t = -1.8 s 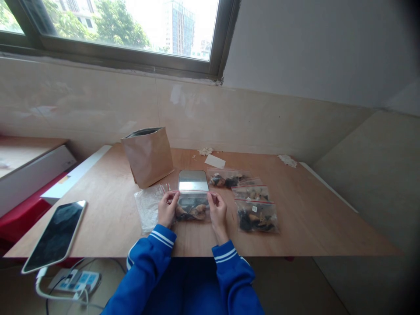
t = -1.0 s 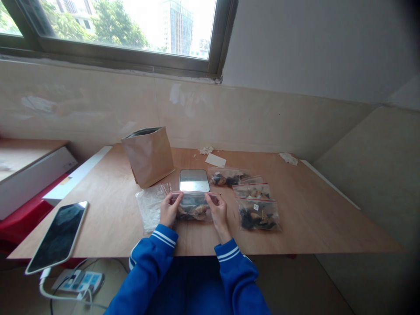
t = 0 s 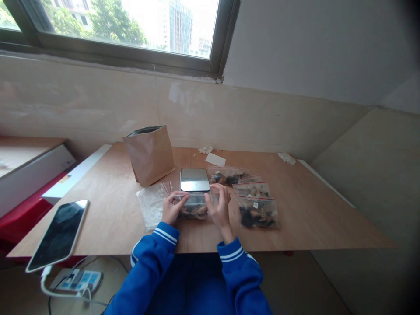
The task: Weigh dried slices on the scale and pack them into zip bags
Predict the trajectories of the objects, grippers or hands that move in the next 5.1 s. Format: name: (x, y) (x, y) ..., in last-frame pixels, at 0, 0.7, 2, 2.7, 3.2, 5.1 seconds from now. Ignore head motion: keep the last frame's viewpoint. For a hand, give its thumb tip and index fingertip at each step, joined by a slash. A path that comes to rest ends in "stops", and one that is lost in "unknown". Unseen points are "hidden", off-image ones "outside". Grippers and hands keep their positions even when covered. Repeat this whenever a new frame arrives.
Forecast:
clear zip bag of dried slices: (194, 207) (189, 209) (189, 208) (229, 180) stops
brown paper pouch with red label: (150, 156) (150, 156) (150, 156) (150, 156) (150, 156) (163, 175)
left hand: (188, 196)/(187, 195) (188, 198)/(189, 198) (169, 189)/(177, 197) (169, 189)/(175, 198) (169, 189)/(175, 198) (154, 185)/(154, 181)
right hand: (206, 194)/(207, 189) (195, 196)/(192, 201) (205, 196)/(201, 200) (237, 167)/(243, 163) (220, 193)/(213, 189) (166, 203)/(160, 197)

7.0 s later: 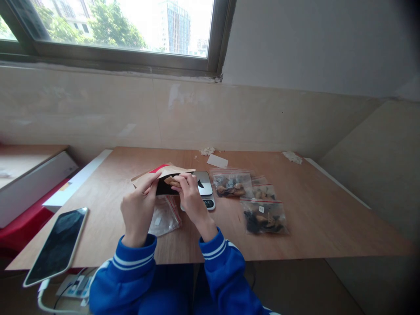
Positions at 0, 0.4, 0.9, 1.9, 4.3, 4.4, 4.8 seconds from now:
brown paper pouch with red label: (162, 177) (169, 165) (164, 166) (167, 169) (165, 177) stops
handful of brown dried slices: (171, 180) (204, 151) (190, 171) (193, 177) stops
left hand: (155, 181)/(156, 172) (158, 161)/(160, 156) (151, 162)/(153, 157) (154, 168)/(155, 163) (156, 191)/(157, 180) stops
right hand: (176, 184)/(169, 180) (203, 163)/(203, 160) (193, 178)/(192, 175) (200, 187)/(199, 184) unknown

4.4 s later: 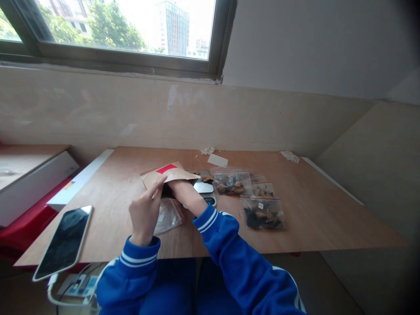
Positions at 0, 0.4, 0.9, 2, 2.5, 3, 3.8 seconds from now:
pinch of brown dried slices: hidden (196, 187) (200, 178) (204, 184) (204, 184) (204, 184) hidden
left hand: (160, 187)/(161, 177) (161, 186)/(162, 176) (157, 183)/(157, 174) (157, 194)/(158, 184) (161, 204)/(163, 192) (157, 198)/(159, 188) (154, 189)/(154, 179)
right hand: (164, 179)/(157, 174) (194, 190)/(191, 184) (203, 177)/(202, 173) (163, 194)/(156, 189) unknown

